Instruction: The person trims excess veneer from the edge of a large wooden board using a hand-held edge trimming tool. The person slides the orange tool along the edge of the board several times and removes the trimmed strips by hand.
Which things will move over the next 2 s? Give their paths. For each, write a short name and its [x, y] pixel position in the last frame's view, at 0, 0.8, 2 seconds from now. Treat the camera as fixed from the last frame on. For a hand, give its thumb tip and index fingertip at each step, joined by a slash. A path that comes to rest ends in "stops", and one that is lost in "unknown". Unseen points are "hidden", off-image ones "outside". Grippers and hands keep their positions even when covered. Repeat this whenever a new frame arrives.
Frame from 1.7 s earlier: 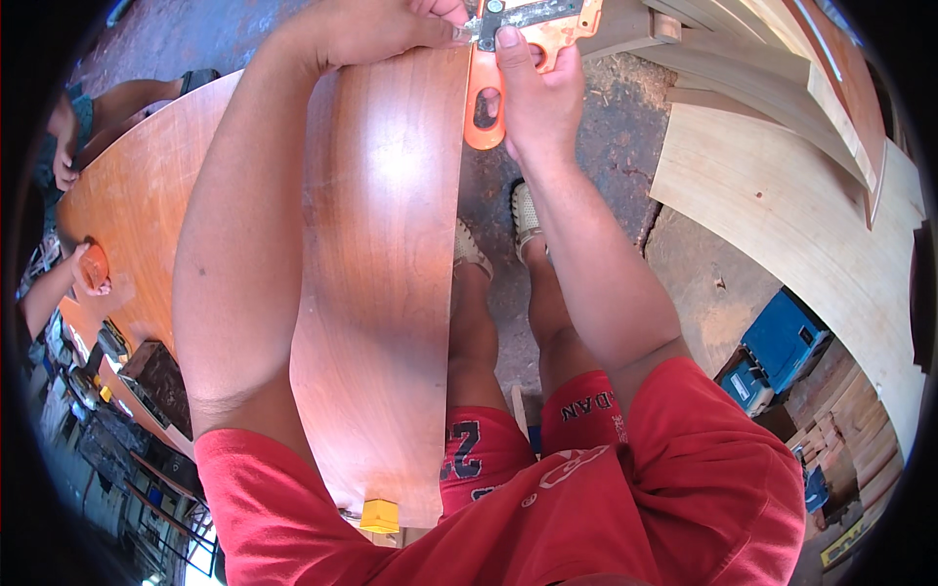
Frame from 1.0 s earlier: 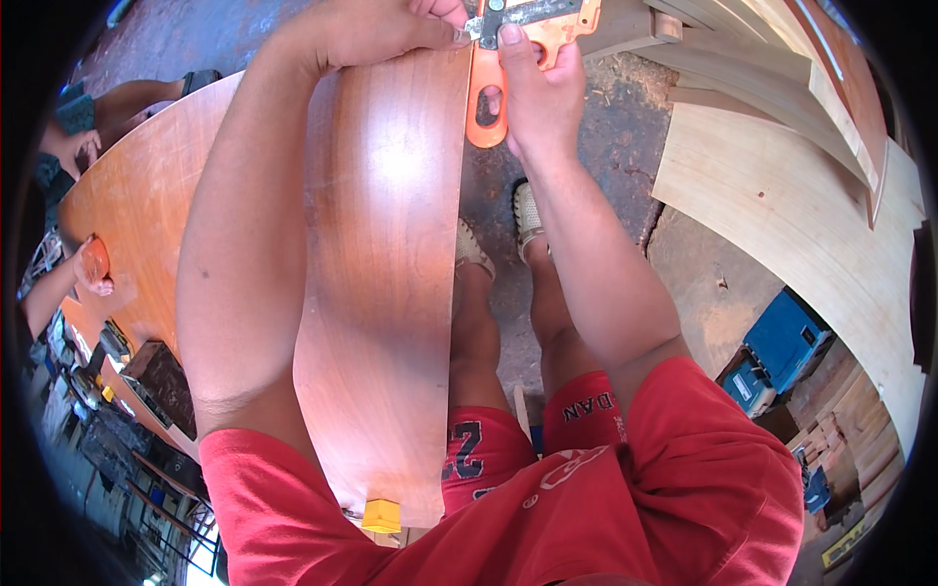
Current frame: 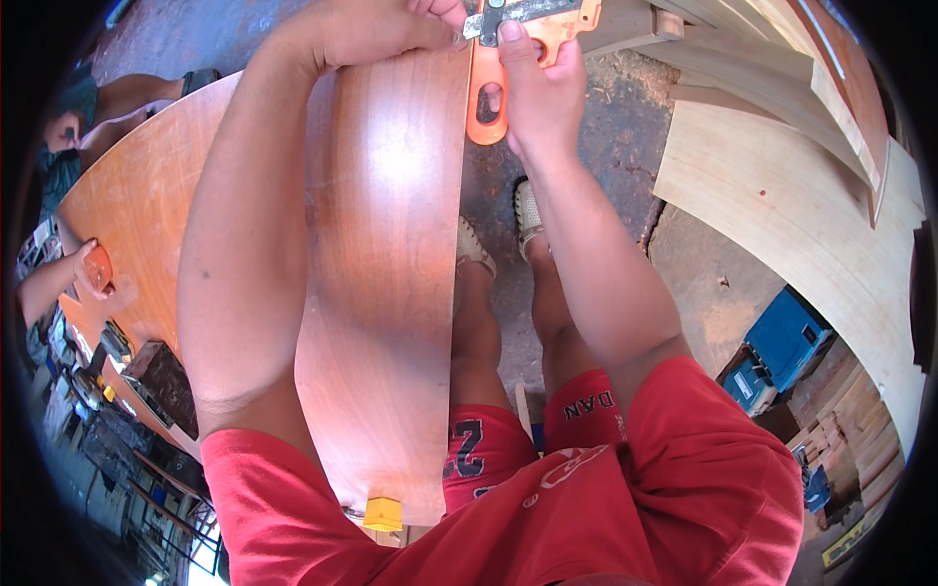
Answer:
orange edge trimming tool: [517, 41] [513, 96] [545, 50]
left hand: [450, 46]/[465, 52] [459, 48]/[469, 52] [244, 348]/[210, 335]
right hand: [507, 24]/[524, 19] [492, 92]/[515, 87] [516, 35]/[543, 31]

